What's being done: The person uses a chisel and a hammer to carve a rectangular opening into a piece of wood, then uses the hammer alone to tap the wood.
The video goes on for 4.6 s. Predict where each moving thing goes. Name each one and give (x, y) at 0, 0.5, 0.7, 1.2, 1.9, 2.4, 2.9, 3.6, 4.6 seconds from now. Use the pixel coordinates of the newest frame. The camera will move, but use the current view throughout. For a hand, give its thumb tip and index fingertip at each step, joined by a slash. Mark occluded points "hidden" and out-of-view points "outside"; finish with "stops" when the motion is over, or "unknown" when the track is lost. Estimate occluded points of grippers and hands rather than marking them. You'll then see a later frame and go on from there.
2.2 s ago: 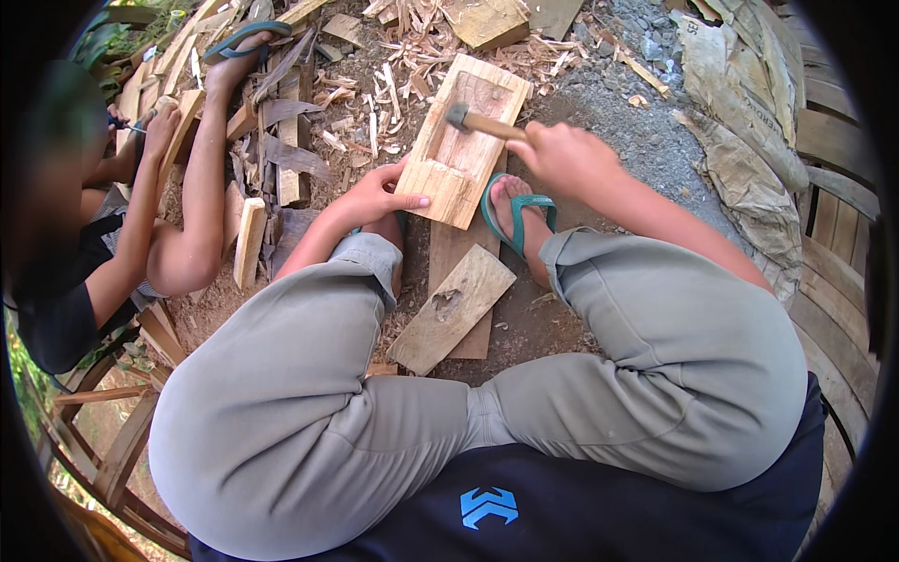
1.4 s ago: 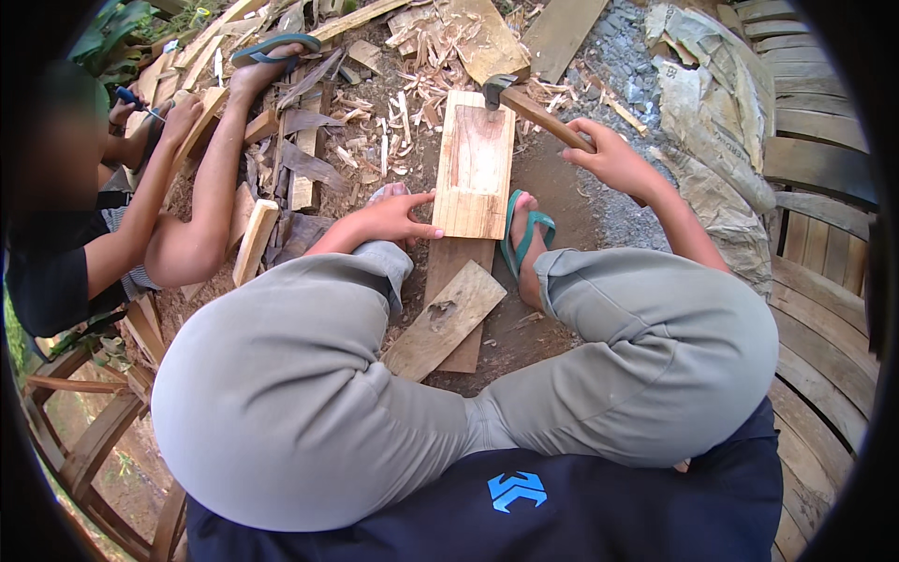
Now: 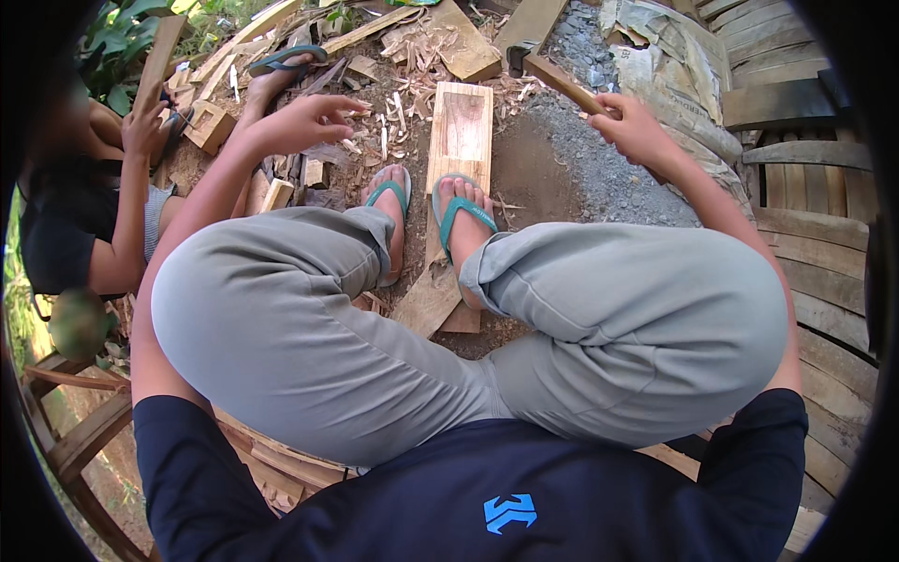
claw hammer with wooden handle: (566, 87) (509, 115) (523, 100) (505, 130) (511, 130) (519, 106) (525, 100) (513, 119) (511, 106)
left hand: (346, 131)/(360, 107) (427, 165)/(418, 141) (443, 176)/(428, 156) (446, 173)/(435, 158) (444, 174)/(436, 156) (446, 175)/(434, 167) stops
right hand: (590, 116)/(586, 111) (536, 135)/(542, 137) (526, 136)/(535, 137) (527, 148)/(542, 156) (526, 147)/(539, 157) (538, 129)/(548, 149) (523, 136)/(535, 147) (521, 148)/(533, 161) (522, 143)/(530, 150)

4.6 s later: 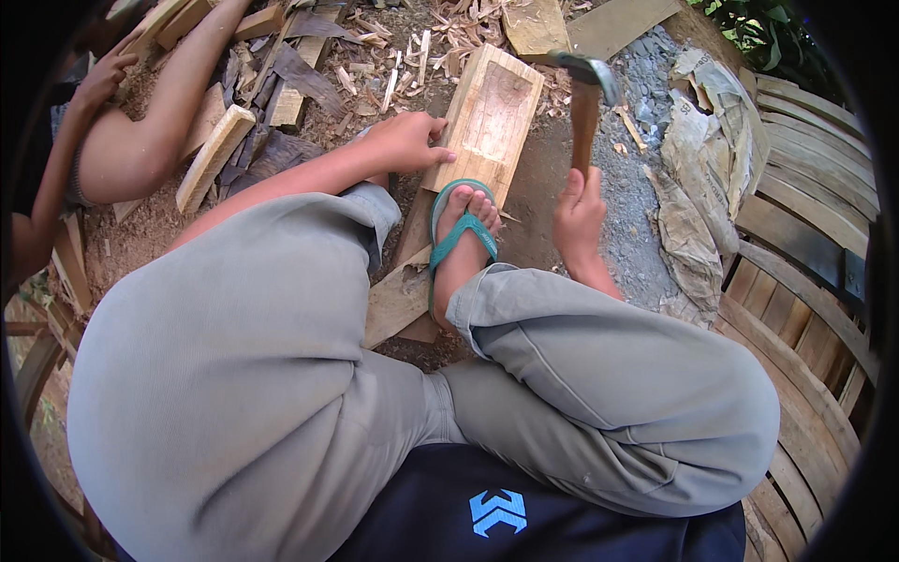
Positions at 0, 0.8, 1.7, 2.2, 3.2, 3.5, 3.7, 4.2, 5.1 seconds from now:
claw hammer with wooden handle: (583, 126) (522, 158) (537, 162) (555, 131) (569, 139) (573, 133) (543, 149) (567, 155) (575, 130)
right hand: (574, 176)/(573, 182) (549, 194)/(553, 206) (558, 196)/(567, 205) (562, 186)/(573, 197) (563, 189)/(573, 201) (566, 185)/(580, 198) (562, 184)/(577, 194) (569, 194)/(576, 202) (570, 184)/(577, 198)

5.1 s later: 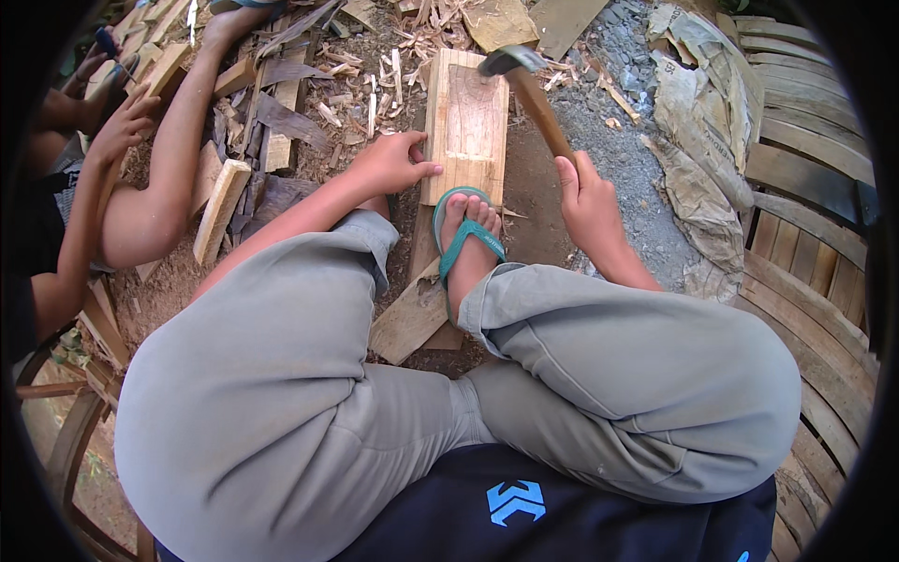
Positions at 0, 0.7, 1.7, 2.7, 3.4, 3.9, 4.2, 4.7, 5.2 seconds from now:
wooden block with rectangular recess: (466, 126) (465, 126) (462, 131) (455, 128) (450, 126) (453, 126) (453, 128) (447, 123) (446, 128)
claw hammer with wooden handle: (542, 114) (524, 131) (497, 150) (494, 130) (491, 108) (491, 134) (497, 148) (510, 102) (499, 149)
right hand: (550, 169)/(562, 180) (530, 173)/(541, 184) (524, 178)/(539, 186) (525, 158)/(538, 163) (522, 142)/(533, 151) (516, 158)/(528, 167) (523, 172)/(532, 182) (531, 156)/(541, 166) (536, 169)/(543, 184)

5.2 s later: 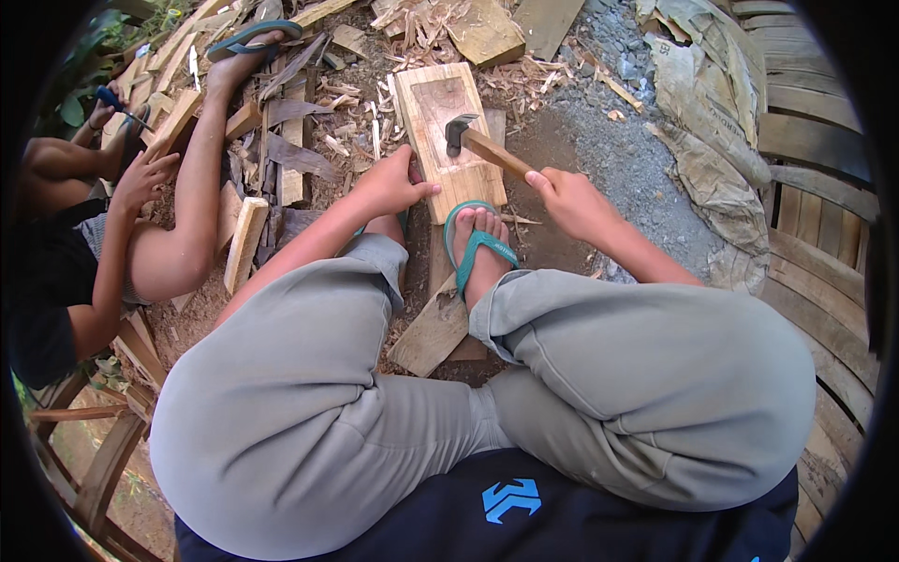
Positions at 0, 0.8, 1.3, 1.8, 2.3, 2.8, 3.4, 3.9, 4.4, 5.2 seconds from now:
wooden block with rectangular recess: (448, 140) (447, 138) (448, 139) (449, 137) (443, 135) (434, 140) (446, 136) (445, 118) (460, 135) (459, 138)
claw hammer with wooden handle: (499, 156) (517, 126) (498, 150) (503, 147) (491, 144) (514, 130) (500, 103) (558, 124) (526, 181) (524, 188)
left hand: (438, 188)/(413, 163) (437, 189)/(411, 164) (438, 186)/(413, 161) (437, 190)/(411, 160) (429, 178)/(404, 162) (420, 107)/(386, 87) (439, 145)/(398, 98) (438, 135)/(427, 78) (456, 149)/(457, 87) (456, 120)/(446, 104)
right hand: (537, 171)/(548, 184) (536, 172)/(555, 182) (533, 176)/(552, 180) (523, 185)/(544, 185) (525, 168)/(541, 180) (506, 175)/(529, 188) (480, 160)/(514, 149) (560, 169)/(568, 169) (546, 217)/(550, 214) (539, 225)/(545, 222)

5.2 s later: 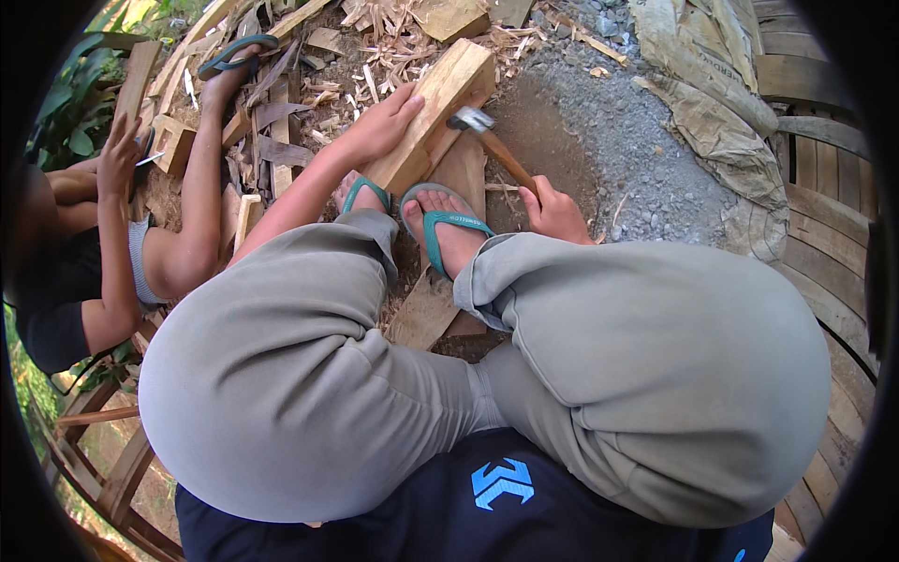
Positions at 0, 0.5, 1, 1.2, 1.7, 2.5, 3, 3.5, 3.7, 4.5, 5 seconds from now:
claw hammer with wooden handle: (504, 156) (502, 167) (505, 128) (516, 116) (491, 135) (505, 136) (528, 144) (499, 138) (510, 134) (513, 118) (550, 114)
left hand: (421, 99)/(415, 86) (420, 104)/(421, 102) (399, 95)/(403, 98) (398, 99)/(403, 108) (399, 100)/(404, 109) (408, 97)/(411, 102) (411, 98)/(415, 109) (409, 100)/(412, 113) (400, 100)/(407, 111) (428, 121)/(401, 88) (381, 118)/(384, 104)
right hand: (524, 191)/(533, 188) (522, 200)/(530, 195) (536, 168)/(537, 171) (549, 160)/(546, 155) (521, 172)/(526, 161) (533, 176)/(536, 165) (545, 176)/(545, 165) (529, 169)/(531, 161) (531, 170)/(531, 160) (538, 155)/(532, 165) (551, 152)/(553, 160)

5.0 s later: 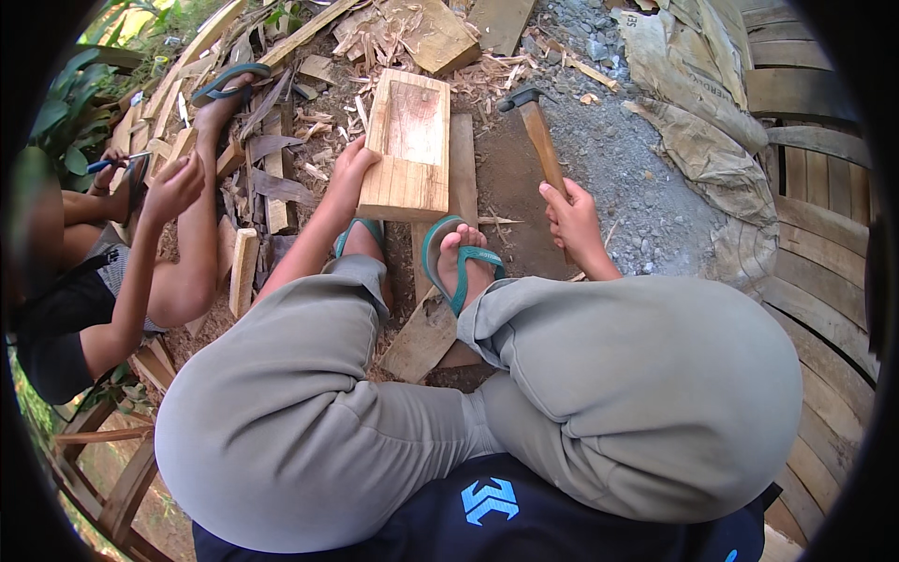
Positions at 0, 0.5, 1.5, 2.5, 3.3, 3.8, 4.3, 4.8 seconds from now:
wooden block with rectangular recess: (407, 145) (430, 157) (429, 156) (430, 158) (426, 156) stops
claw hammer with wooden handle: (542, 148) (526, 139) (471, 162) (467, 158) (460, 140) (468, 122) (464, 172) (474, 146)
left hand: (376, 153)/(378, 137) (419, 184)/(391, 160) (430, 214)/(393, 169) (426, 214)/(396, 167) (427, 211)/(391, 165) (418, 224)/(385, 167) (409, 234)/(381, 164) (411, 230)/(381, 167)
right hand: (544, 186)/(545, 194) (534, 184)/(534, 174) (499, 196)/(514, 196) (492, 189)/(506, 188) (500, 154)/(515, 145) (494, 170)/(507, 171) (495, 197)/(510, 195) (496, 195)/(509, 195)

